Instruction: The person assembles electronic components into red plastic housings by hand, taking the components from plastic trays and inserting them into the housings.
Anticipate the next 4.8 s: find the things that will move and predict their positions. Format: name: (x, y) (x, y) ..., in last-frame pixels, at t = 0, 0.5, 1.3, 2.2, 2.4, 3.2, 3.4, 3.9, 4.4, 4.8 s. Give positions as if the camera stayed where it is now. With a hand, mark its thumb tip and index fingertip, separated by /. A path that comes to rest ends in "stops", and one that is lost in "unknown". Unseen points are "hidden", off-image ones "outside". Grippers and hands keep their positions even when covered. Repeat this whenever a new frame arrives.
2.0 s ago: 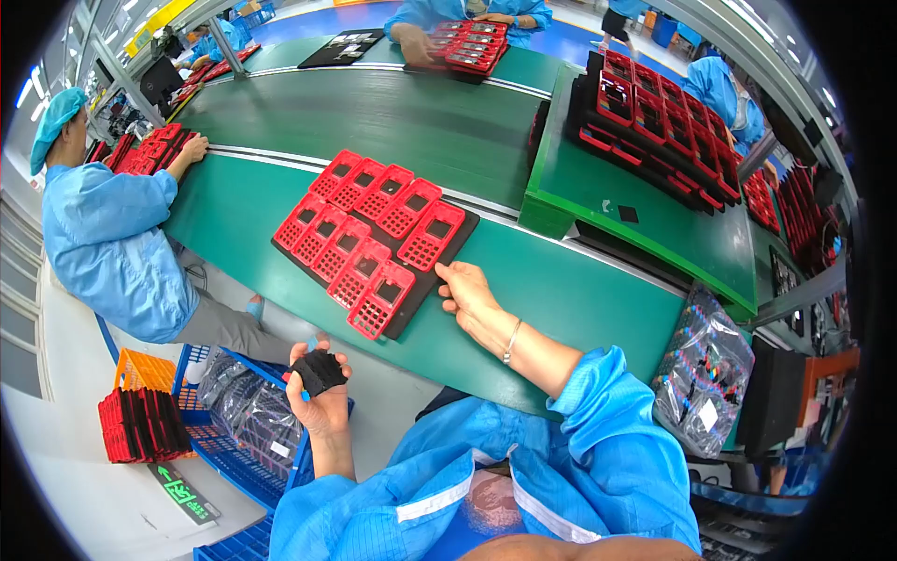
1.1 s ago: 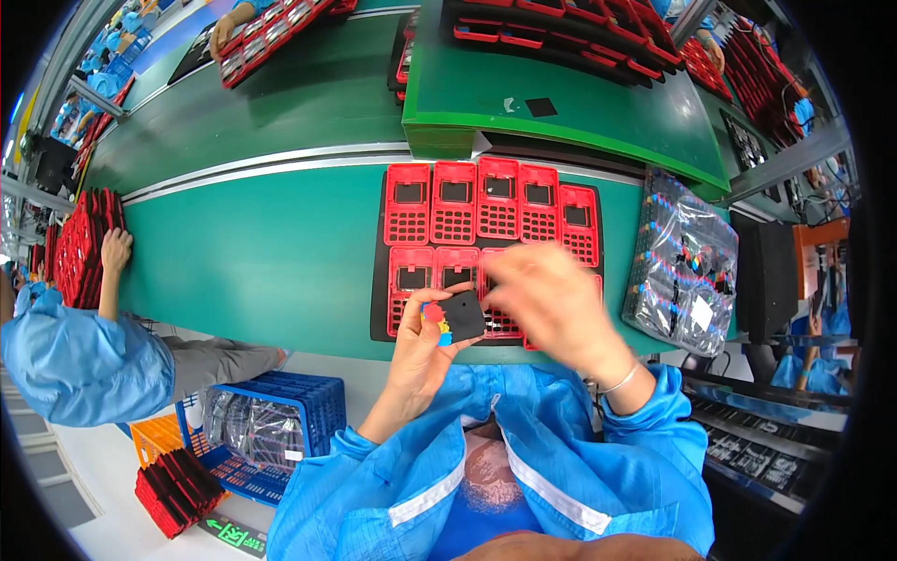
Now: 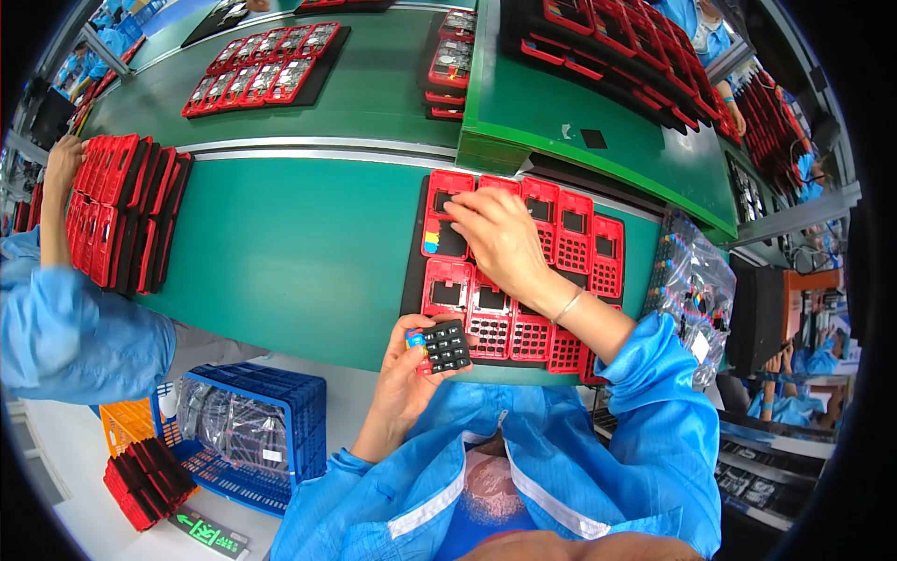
stack of black keypads: (442, 346) (447, 334) (474, 344) (482, 349) (484, 342) (490, 346) (494, 345) (503, 344) (520, 356) (513, 355)
left hand: (419, 345)/(428, 320) (418, 331)/(432, 306) (439, 329)/(454, 318) (450, 335)/(465, 327) (453, 328)/(467, 317) (466, 331)/(478, 326) unknown
right hand: (458, 230)/(452, 204) (458, 261)/(449, 238) (503, 269)/(488, 247) (508, 267)/(502, 252) (500, 292)/(493, 271) (542, 238)/(547, 226) (538, 236)/(543, 225) (538, 250)/(538, 235) (541, 354)/(535, 329) (557, 362)/(546, 341)

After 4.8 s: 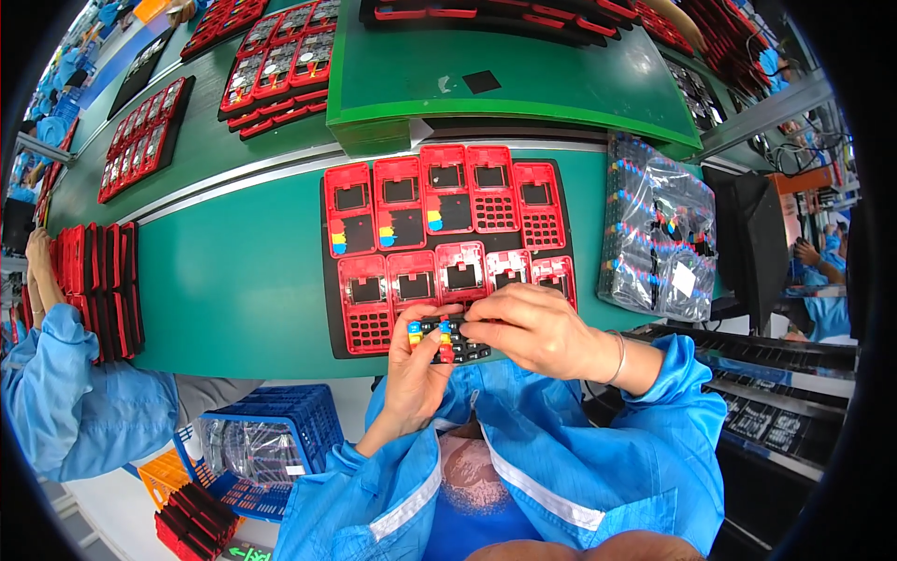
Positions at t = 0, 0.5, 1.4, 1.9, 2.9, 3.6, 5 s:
stack of black keypads: (448, 339) (462, 339) (474, 339) (463, 339) (466, 338) (400, 383) (378, 386)
black keypad with colored keys: (468, 341) (495, 268) (493, 214) stops
black keypad with colored keys: hidden hidden hidden (519, 278) (543, 231) stops
left hand: (434, 332)/(429, 305) (452, 335)/(454, 309) (465, 334)/(466, 311) (458, 332)/(461, 305) (451, 341)/(462, 293) (376, 382)/(385, 368) (361, 380)/(363, 369)
right hand: (489, 342)/(466, 324) (510, 261)/(494, 242) (507, 229)/(500, 215) (523, 279)/(518, 260) (551, 236)/(539, 221) (415, 380)/(397, 367) (389, 366)/(371, 343)

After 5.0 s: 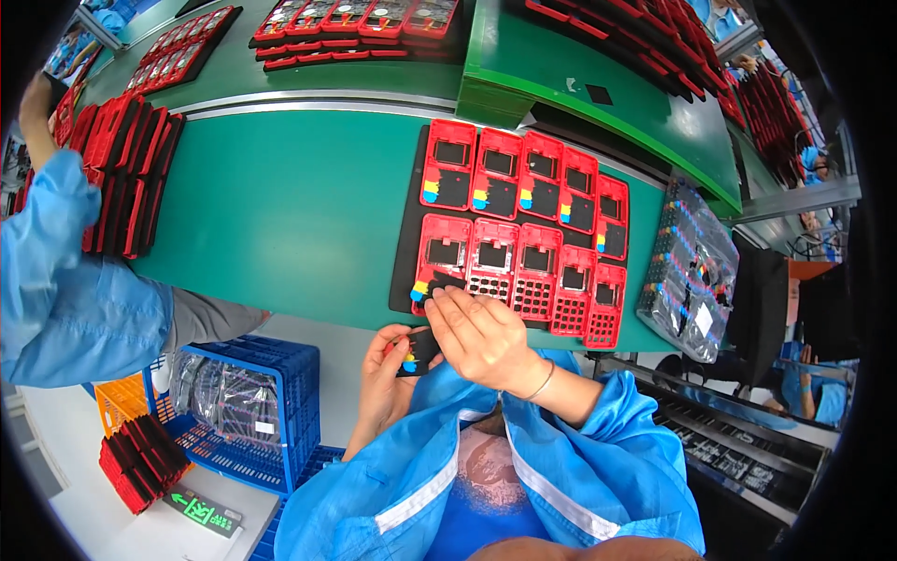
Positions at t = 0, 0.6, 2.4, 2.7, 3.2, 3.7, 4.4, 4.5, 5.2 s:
black keypad with colored keys: hidden (432, 333) (488, 297) (491, 300) (507, 298) stops
black keypad with colored keys: hidden hidden (427, 330) (460, 331) (577, 292) (558, 305) hidden hidden hidden
black keypad with colored keys: hidden hidden hidden hidden hidden hidden hidden (707, 277) (669, 317)
left hand: (403, 340)/(407, 330) (405, 341)/(411, 327) (426, 324)/(411, 264) (448, 326)/(402, 249) (481, 336)/(489, 288) (471, 321)/(484, 293) (520, 331)/(537, 292) (520, 331)/(537, 292) (520, 333)/(534, 285)
right hand: (449, 329)/(439, 301) (463, 326)/(449, 303) (507, 301)/(495, 278) (495, 310)/(489, 286) (561, 299)/(566, 285) (535, 300)/(540, 285) (699, 279)/(705, 270) (699, 280)/(707, 274) (639, 306)/(635, 291)

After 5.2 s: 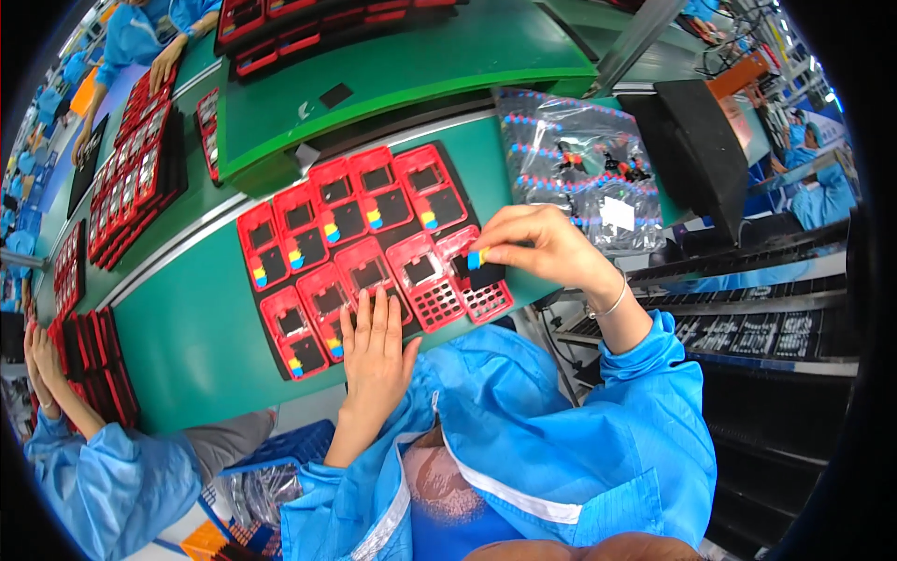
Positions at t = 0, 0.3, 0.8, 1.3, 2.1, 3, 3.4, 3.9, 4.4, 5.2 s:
black keypad with colored keys: (485, 268) (395, 301) (434, 298) stops
black keypad with colored keys: hidden hidden (608, 165) (586, 158) (482, 300) (488, 290) stops
left hand: (414, 342)/(389, 298) (406, 345)/(388, 307) (437, 312)/(432, 280) (421, 344)/(436, 309) (429, 335)/(441, 298) (474, 322)/(484, 286) (471, 327)/(481, 291) (444, 242)/(438, 207) (446, 238)/(436, 198) (416, 246)/(395, 205)
right hand: (488, 261)/(475, 249) (444, 314)/(409, 307) (612, 173)/(612, 165) (582, 165)/(584, 155) (485, 293)/(471, 273) (515, 298)/(500, 275) (515, 304)/(498, 284) (476, 217)/(456, 200) stops

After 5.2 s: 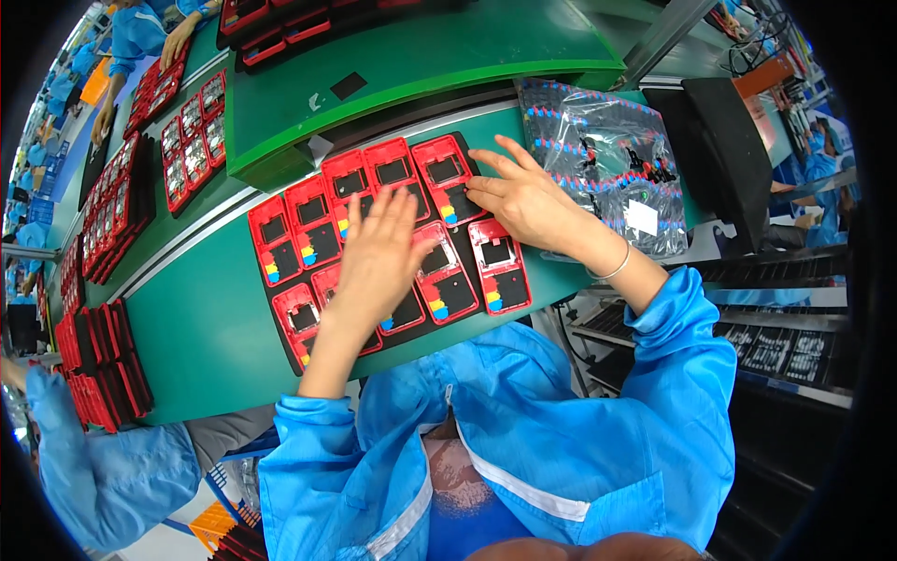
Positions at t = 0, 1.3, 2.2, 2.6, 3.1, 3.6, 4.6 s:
left hand: (434, 240)/(413, 196) (417, 312)/(411, 267) (418, 343)/(399, 303) (393, 346)/(376, 313) (392, 350)/(374, 316) (393, 348)/(367, 315) (346, 364)/(329, 343)
right hand: (491, 207)/(478, 194) (476, 299)/(455, 287) (400, 237)/(385, 231) (373, 219)/(360, 214) (349, 246)/(340, 239) (325, 249)/(318, 245) (303, 279)/(280, 266)

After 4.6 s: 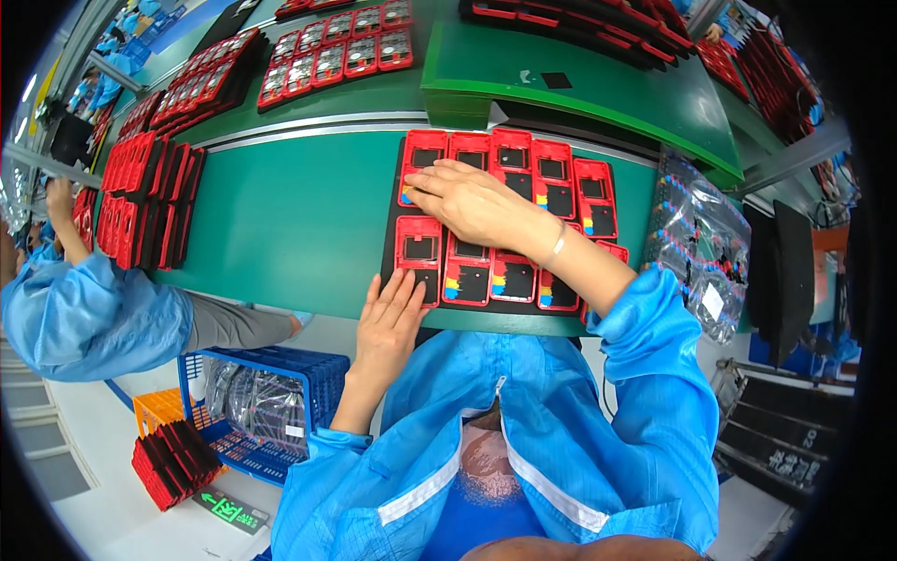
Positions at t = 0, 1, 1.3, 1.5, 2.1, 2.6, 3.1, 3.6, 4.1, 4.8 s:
black tray of red housings: (502, 227) (502, 227) (502, 227) (502, 227) (502, 227) (502, 227) (502, 227) (502, 227) (506, 218) (582, 112)
black keypad with colored keys: (415, 194) (415, 194) (415, 194) (415, 194) (415, 194) (415, 194) (415, 194) (415, 194) (417, 188) (455, 29)
black keypad with colored keys: (465, 193) (465, 193) (465, 193) (465, 193) (465, 193) (465, 193) (465, 193) (465, 193) (469, 192) (529, 51)
black keypad with colored keys: (508, 189) (508, 189) (508, 189) (508, 189) (508, 189) (508, 189) (508, 189) (509, 189) (511, 189) (595, 65)
black keypad with colored keys: (516, 187) (516, 187) (516, 187) (516, 187) hidden hidden hidden hidden (541, 200) (627, 94)
black keypad with colored keys: (598, 220) (598, 220) (598, 220) (598, 220) (598, 220) (598, 220) (598, 220) (598, 220) (596, 211) (721, 129)
black keypad with colored keys: (422, 286) (422, 286) (422, 286) (422, 286) hidden hidden hidden hidden (418, 282) (406, 180)
black keypad with colored keys: (467, 283) (467, 283) (467, 283) (467, 283) (467, 283) (467, 283) (467, 283) (467, 283) (471, 280) (555, 196)
black keypad with colored keys: (513, 280) (513, 280) (513, 280) (513, 280) (513, 280) (513, 280) (513, 280) (513, 280) (512, 280) (613, 209)
black keypad with colored keys: (558, 292) (558, 292) (558, 292) (558, 292) (558, 292) (558, 292) (558, 292) (558, 292) (547, 288) (664, 238)
black keypad with colored keys: (601, 304) (601, 304) (601, 304) (601, 304) (601, 304) (601, 304) (601, 304) (601, 304) (586, 295) (721, 265)
left hand: (424, 312)/(422, 285) (422, 240)/(418, 187) (424, 234)/(420, 185) (426, 235)/(418, 185) (577, 248)/(584, 198) unknown
right hand: (434, 215)/(417, 193) (509, 341)/(550, 280) (540, 337)/(590, 301) (563, 335)/(587, 291) (586, 225)/(598, 204) (608, 227)/(609, 208) (614, 220)/(605, 204) (610, 231)/(622, 196) (585, 247)/(621, 217) (711, 165)/(720, 128)

